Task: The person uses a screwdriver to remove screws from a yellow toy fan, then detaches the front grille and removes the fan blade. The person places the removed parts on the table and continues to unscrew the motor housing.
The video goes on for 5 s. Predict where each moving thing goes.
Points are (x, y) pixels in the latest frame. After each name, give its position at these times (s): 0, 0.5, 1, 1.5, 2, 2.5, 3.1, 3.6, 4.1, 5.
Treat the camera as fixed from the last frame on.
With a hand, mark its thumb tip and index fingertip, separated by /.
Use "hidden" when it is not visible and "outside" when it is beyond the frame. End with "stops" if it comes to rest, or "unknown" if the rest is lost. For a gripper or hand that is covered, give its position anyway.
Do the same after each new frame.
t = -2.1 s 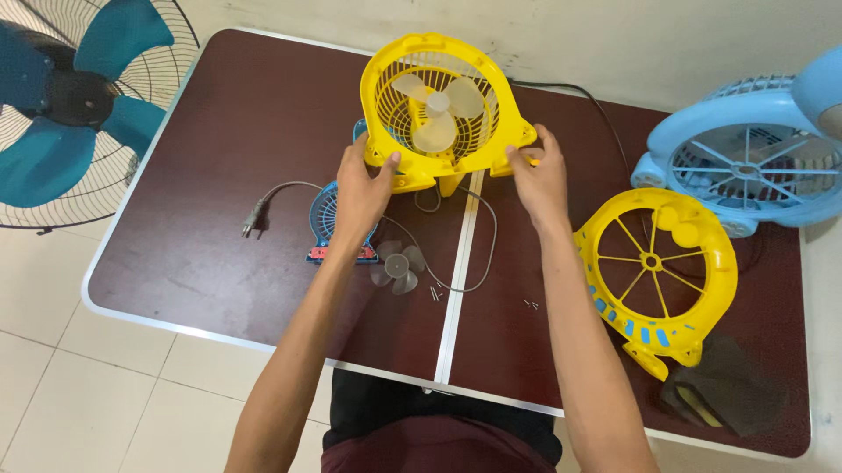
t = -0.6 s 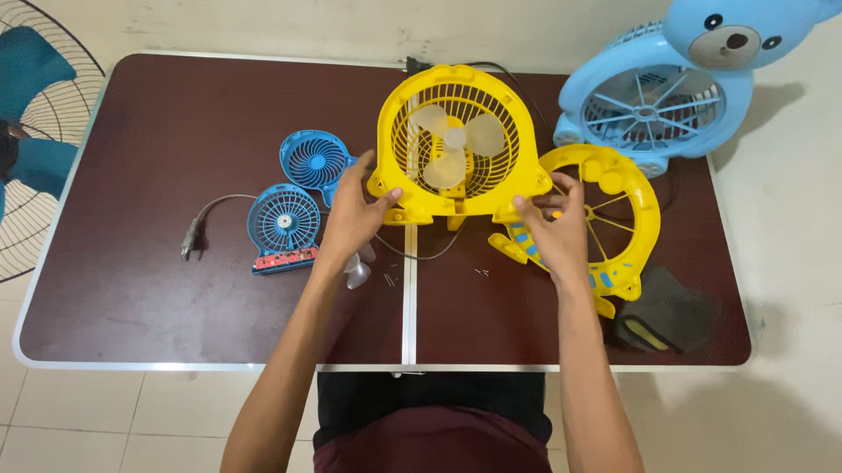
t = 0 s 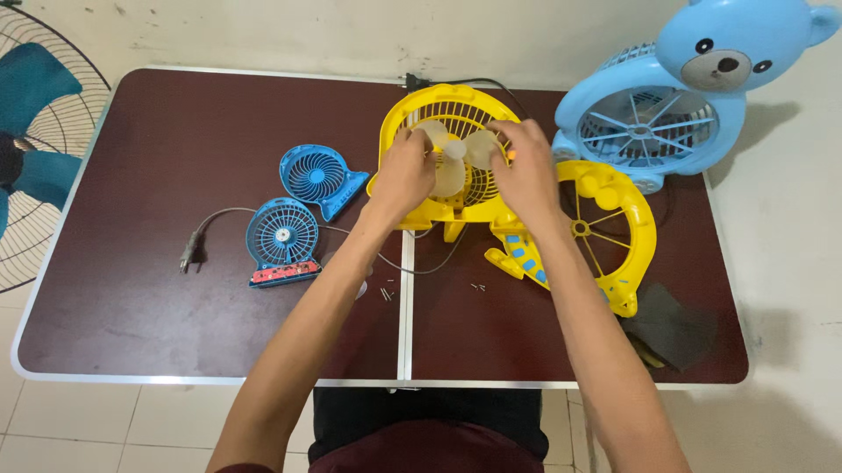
left hand: (434, 154)/(429, 144) (436, 173)/(435, 161) (439, 158)/(430, 165) (439, 149)/(431, 163) (442, 158)/(434, 163) stops
right hand: (492, 150)/(490, 125) (471, 141)/(484, 137) (458, 158)/(470, 164) (458, 154)/(469, 157) (459, 155)/(464, 157) (459, 163)/(463, 170) (448, 158)/(465, 169) (448, 166)/(462, 165) (454, 154)/(466, 166) (462, 157)/(467, 153)

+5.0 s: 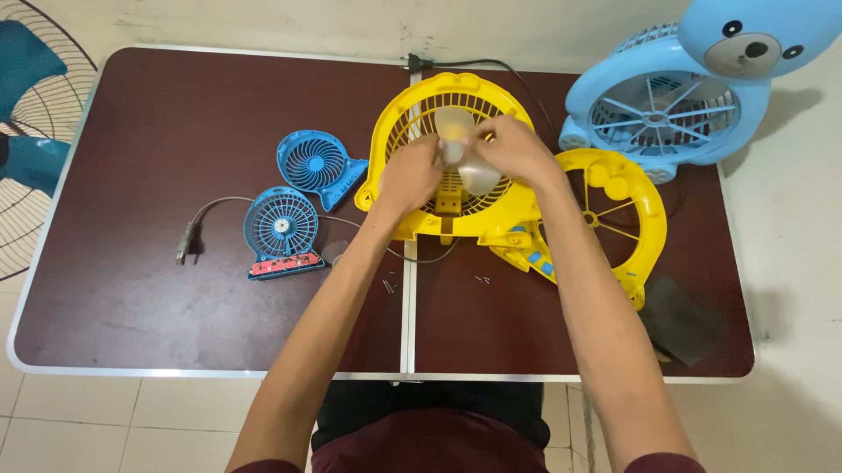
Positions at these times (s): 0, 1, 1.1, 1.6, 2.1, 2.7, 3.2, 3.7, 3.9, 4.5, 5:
right hand: (468, 146)/(473, 142) (496, 121)/(486, 112) (493, 117)/(482, 110) (466, 147)/(469, 153) (459, 150)/(469, 162) (456, 150)/(471, 164) (457, 147)/(468, 161) (464, 151)/(468, 161) (463, 153)/(465, 162) (463, 152)/(464, 159) (464, 152)/(467, 154)

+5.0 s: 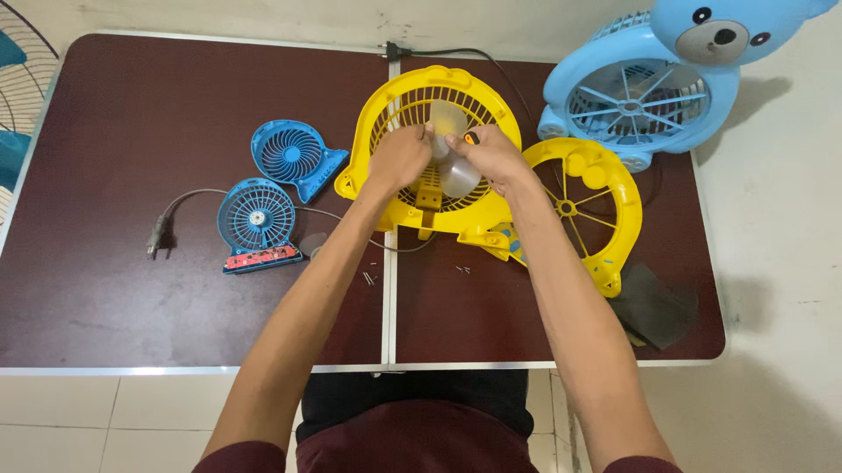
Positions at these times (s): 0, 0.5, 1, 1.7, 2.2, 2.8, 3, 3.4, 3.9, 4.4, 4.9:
translucent three-blade propeller: (439, 147) (439, 145) (439, 145) (441, 144) (441, 145) (440, 144) (440, 143) (445, 139) (436, 122) (373, 124) (367, 144)
orange and black screwdriver: (470, 138) (469, 137) (470, 137) (474, 137) (473, 138) (472, 137) (474, 138) (488, 174) (487, 166) hidden hidden
left hand: (431, 124)/(425, 145) (427, 123)/(425, 147) (429, 122)/(426, 147) (432, 123)/(429, 143) (432, 122)/(428, 146) (431, 122)/(426, 148) (431, 122)/(426, 142) (434, 118)/(435, 132) (422, 101)/(424, 110) (358, 103)/(361, 115) (348, 128)/(352, 133)
right hand: (446, 137)/(450, 140) (446, 136)/(449, 141) (449, 135)/(452, 147) (453, 135)/(453, 148) (453, 136)/(456, 150) (454, 135)/(454, 149) (454, 134)/(453, 149) (461, 133)/(456, 147) (469, 118)/(454, 119) (479, 144)/(482, 138) (513, 167)/(533, 124)

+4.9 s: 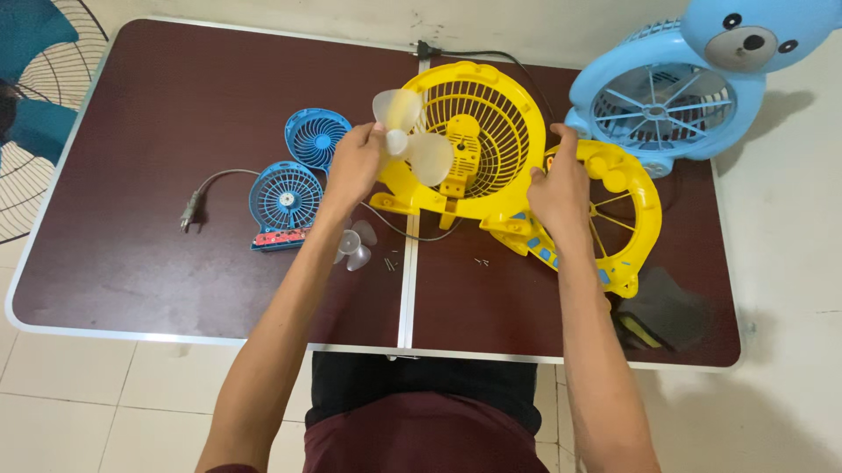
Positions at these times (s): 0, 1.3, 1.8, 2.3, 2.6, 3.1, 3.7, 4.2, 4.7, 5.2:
yellow fan body with rear grille: (460, 143) (452, 111) (452, 111) (452, 111) (452, 111) (452, 111) (452, 111) (455, 105) (455, 107) (468, 80)
translucent three-blade propeller: (396, 141) (386, 192) (427, 236) (443, 238) (445, 246) (449, 240) stops
orange and black screwdriver: hidden (461, 222) (492, 255) (493, 264) (495, 264) (510, 233) (515, 202) (518, 178) (536, 159) (553, 141)
left hand: (379, 124)/(382, 130) (369, 181)/(371, 180) (405, 239)/(404, 228) (437, 246)/(437, 229) (432, 245)/(435, 231) (421, 210)/(426, 182) (428, 183)/(434, 156) (430, 179)/(432, 140) (408, 128)/(385, 83) (408, 115)/(377, 50)
right hand: (536, 170)/(557, 129) (425, 218)/(426, 200) (462, 252)/(465, 245) (468, 259)/(473, 247) (468, 262)/(478, 236) (490, 226)/(497, 190) (477, 194)/(479, 164) (506, 167)/(512, 139) (514, 135)/(533, 114) (521, 135)/(557, 91)

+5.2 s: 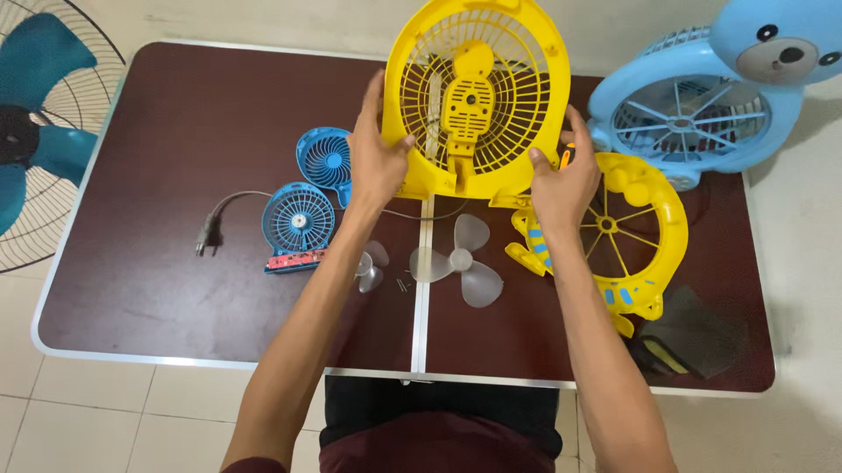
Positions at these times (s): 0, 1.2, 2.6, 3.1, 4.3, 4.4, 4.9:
yellow fan body with rear grille: (474, 100) (456, 118) (450, 146) stops
orange and black screwdriver: (564, 159) (555, 183) (541, 188) hidden (468, 125) stops
left hand: (413, 136)/(379, 73) (395, 159)/(367, 114) (394, 156)/(378, 115) (443, 159)/(458, 135) (439, 160)/(445, 128) stops
right hand: (530, 154)/(567, 107) (525, 167)/(549, 131) (521, 184)/(534, 159) (512, 126)/(515, 99) (454, 128)/(452, 111) (453, 130)/(457, 104) (459, 129)/(462, 101)

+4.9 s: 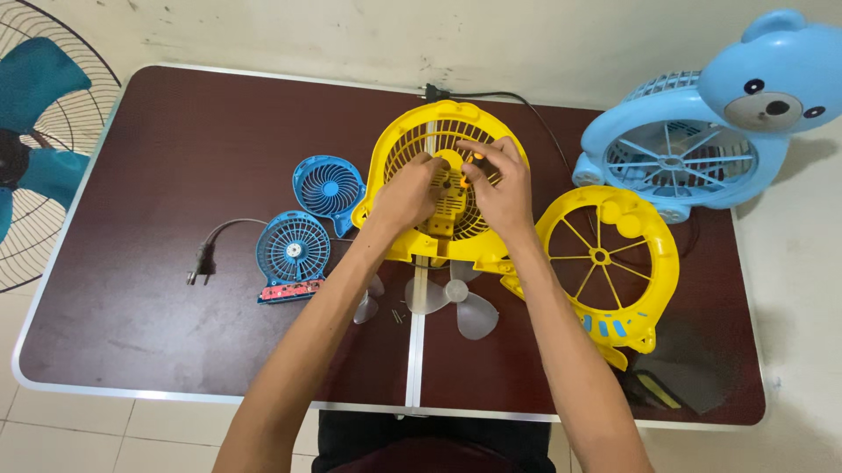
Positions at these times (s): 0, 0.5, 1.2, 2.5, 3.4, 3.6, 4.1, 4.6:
right hand: (459, 168)/(462, 141) (468, 161)/(466, 147) (463, 163)/(461, 152) (454, 170)/(456, 154) (460, 166)/(459, 144) (456, 171)/(455, 149) (452, 184)/(456, 163) (461, 181)/(452, 158)

